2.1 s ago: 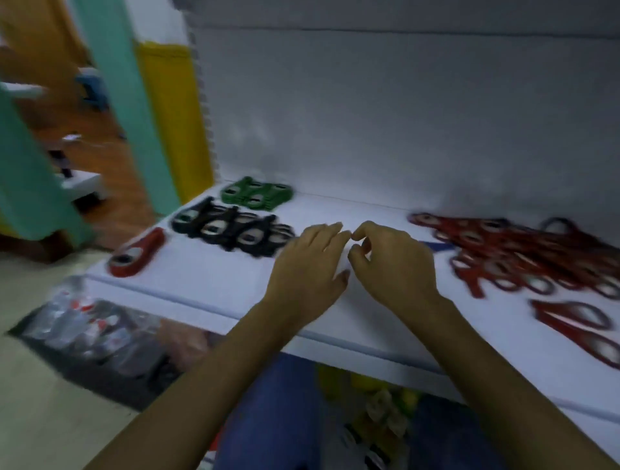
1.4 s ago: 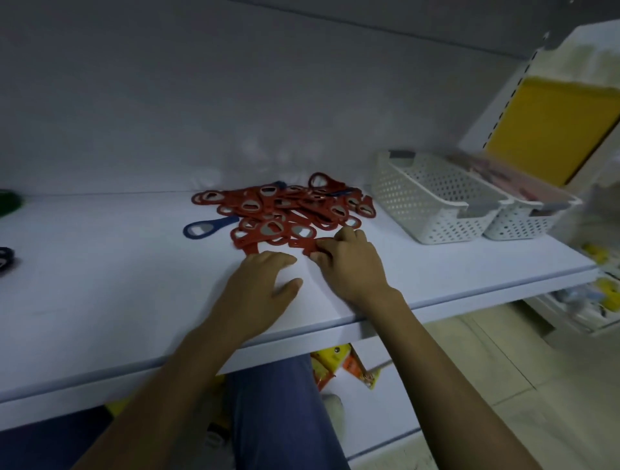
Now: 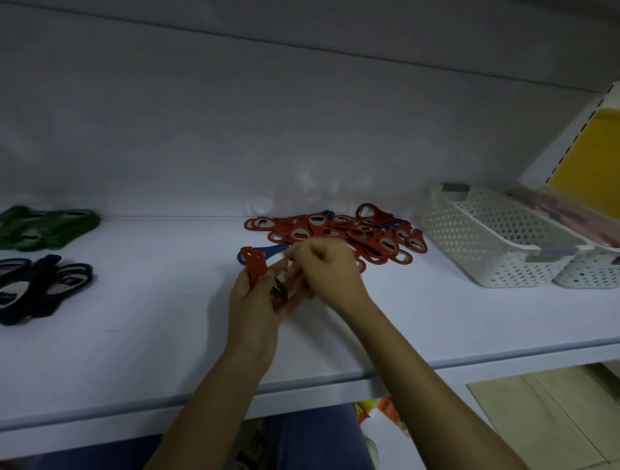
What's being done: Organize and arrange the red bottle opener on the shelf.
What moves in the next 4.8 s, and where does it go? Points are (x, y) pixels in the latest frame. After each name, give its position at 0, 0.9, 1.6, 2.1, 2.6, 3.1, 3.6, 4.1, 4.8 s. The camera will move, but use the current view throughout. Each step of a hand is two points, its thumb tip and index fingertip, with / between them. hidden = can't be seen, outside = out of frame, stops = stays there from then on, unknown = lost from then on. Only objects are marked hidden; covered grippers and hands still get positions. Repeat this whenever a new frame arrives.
stack of red bottle openers: (264, 276) (263, 275) (270, 270) (305, 277) (258, 272) (266, 270) (309, 270) (255, 285) outside
left hand: (272, 265)/(281, 255) (277, 273)/(265, 255) (276, 265)/(281, 254) (318, 276)/(312, 266) (266, 263)/(270, 253) (277, 267)/(283, 254) (309, 286)/(308, 266) (280, 295)/(252, 253) outside
right hand: (299, 248)/(289, 261) (305, 259)/(317, 277) (363, 225)/(360, 249) (329, 238)/(330, 240) (300, 268)/(302, 265) (304, 270)/(289, 256) (289, 271)/(291, 253) (248, 234)/(232, 230) outside

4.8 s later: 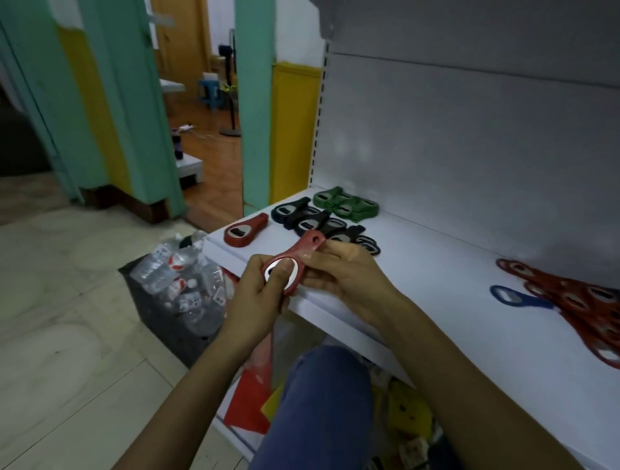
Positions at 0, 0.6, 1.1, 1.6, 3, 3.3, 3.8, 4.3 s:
stack of red bottle openers: (293, 263) (271, 223) (256, 236) (264, 235) hidden hidden hidden hidden
left hand: (287, 257)/(286, 267) (280, 271)/(244, 201) (267, 247)/(255, 214) (263, 244)/(256, 219) (573, 333)/(569, 292) (551, 310)/(555, 293) (519, 274)/(526, 267) (521, 272)/(528, 274)
right hand: (300, 253)/(292, 249) (270, 231)/(271, 214) (271, 251)/(262, 239) (268, 242)/(279, 247) (590, 320)/(619, 301) (581, 301)/(573, 306) (555, 286)/(545, 285) outside/(616, 287)

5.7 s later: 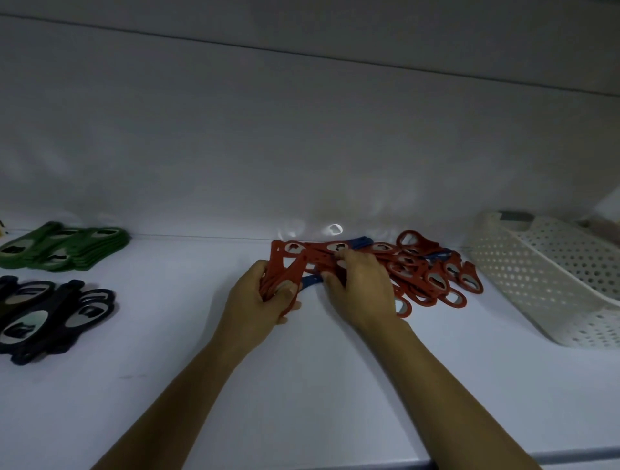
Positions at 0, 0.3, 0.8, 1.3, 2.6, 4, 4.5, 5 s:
stack of red bottle openers: (282, 275) (284, 275) (287, 279) (270, 267) (303, 279) outside outside outside
left hand: (293, 280)/(289, 266) (295, 284)/(289, 263) (282, 267)/(293, 265) (273, 271)/(265, 250) (312, 310)/(311, 282) outside outside outside
right hand: (322, 268)/(332, 264) (331, 263)/(323, 260) (304, 269)/(308, 280) (324, 272)/(327, 274) (264, 275)/(267, 261) outside outside outside

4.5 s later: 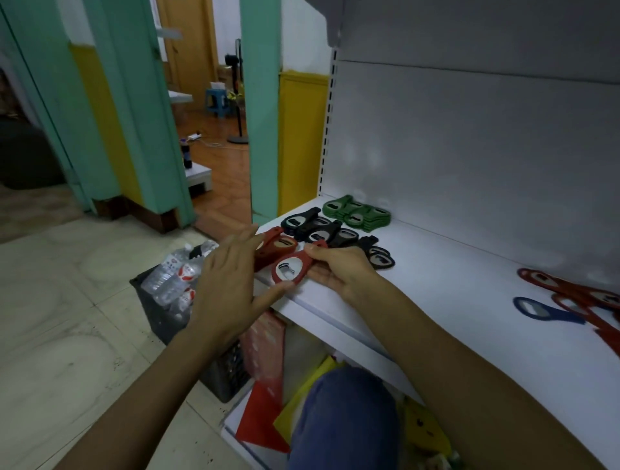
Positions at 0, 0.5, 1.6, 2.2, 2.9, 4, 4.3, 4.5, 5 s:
stack of red bottle openers: (295, 265) (283, 261) hidden hidden hidden hidden hidden hidden hidden
stack of red bottle openers: hidden hidden hidden outside (617, 336) outside outside outside (605, 320)
left hand: (292, 279)/(267, 232) (291, 274)/(284, 242) outside outside (605, 323)/(609, 333) outside outside outside outside/(609, 306)
right hand: (302, 250)/(303, 251) (296, 247)/(303, 259) outside outside outside outside outside outside (618, 340)/(593, 321)

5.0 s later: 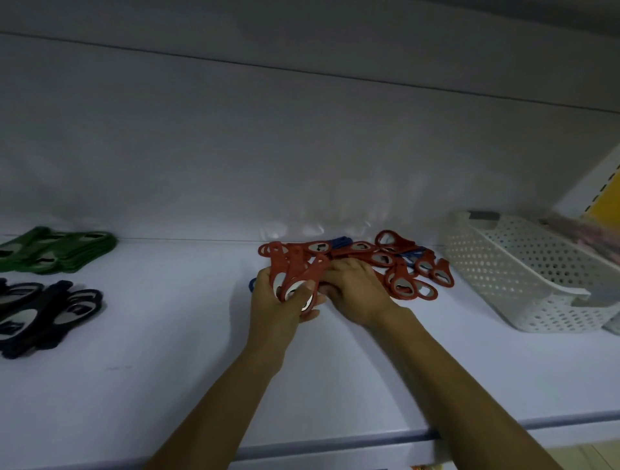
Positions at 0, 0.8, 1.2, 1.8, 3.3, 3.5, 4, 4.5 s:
stack of red bottle openers: (296, 278) (279, 271) (283, 273) (329, 276) (237, 310) (226, 319) outside outside
left hand: (310, 280)/(296, 265) (286, 274)/(271, 259) (289, 271)/(277, 261) (324, 298)/(326, 270) (223, 332)/(222, 317) (223, 328)/(207, 313) outside outside
right hand: (320, 284)/(306, 275) (312, 280)/(310, 271) (363, 251)/(359, 249) (297, 269)/(301, 283) (198, 299)/(193, 303) (214, 284)/(199, 296) outside outside

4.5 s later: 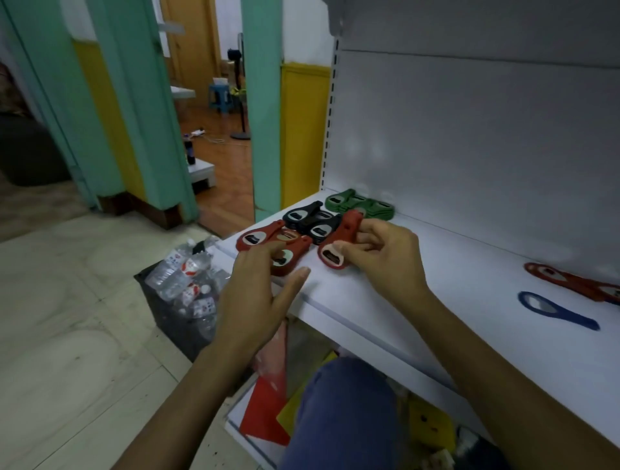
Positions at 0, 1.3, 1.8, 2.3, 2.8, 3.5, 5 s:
stack of red bottle openers: (340, 240) (317, 261) (340, 259) hidden hidden hidden hidden
loose pile of red bottle openers: (576, 282) (576, 282) (576, 282) (576, 282) outside outside outside
blue bottle opener: outside outside outside outside outside outside (608, 287)
left hand: (307, 266)/(291, 244) (319, 274)/(320, 246) outside outside/(613, 294) outside outside/(586, 281) (590, 279)/(597, 271)
right hand: (335, 243)/(336, 229) (335, 271)/(339, 269) outside outside outside outside outside

